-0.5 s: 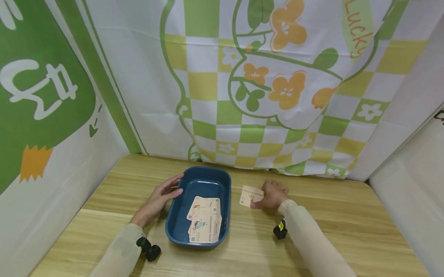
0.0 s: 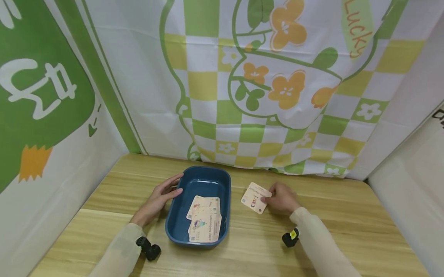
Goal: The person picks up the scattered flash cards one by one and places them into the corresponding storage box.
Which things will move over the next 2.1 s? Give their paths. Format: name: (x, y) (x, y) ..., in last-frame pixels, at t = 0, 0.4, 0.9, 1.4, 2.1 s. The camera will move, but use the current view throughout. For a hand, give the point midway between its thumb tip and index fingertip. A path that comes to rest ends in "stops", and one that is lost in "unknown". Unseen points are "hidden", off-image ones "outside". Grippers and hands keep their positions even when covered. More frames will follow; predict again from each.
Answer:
beige illustrated flash card: (256, 198) (264, 200) (258, 196) (225, 198) (205, 227)
right hand: (259, 196) (267, 198) (259, 196) (229, 199) (222, 206)

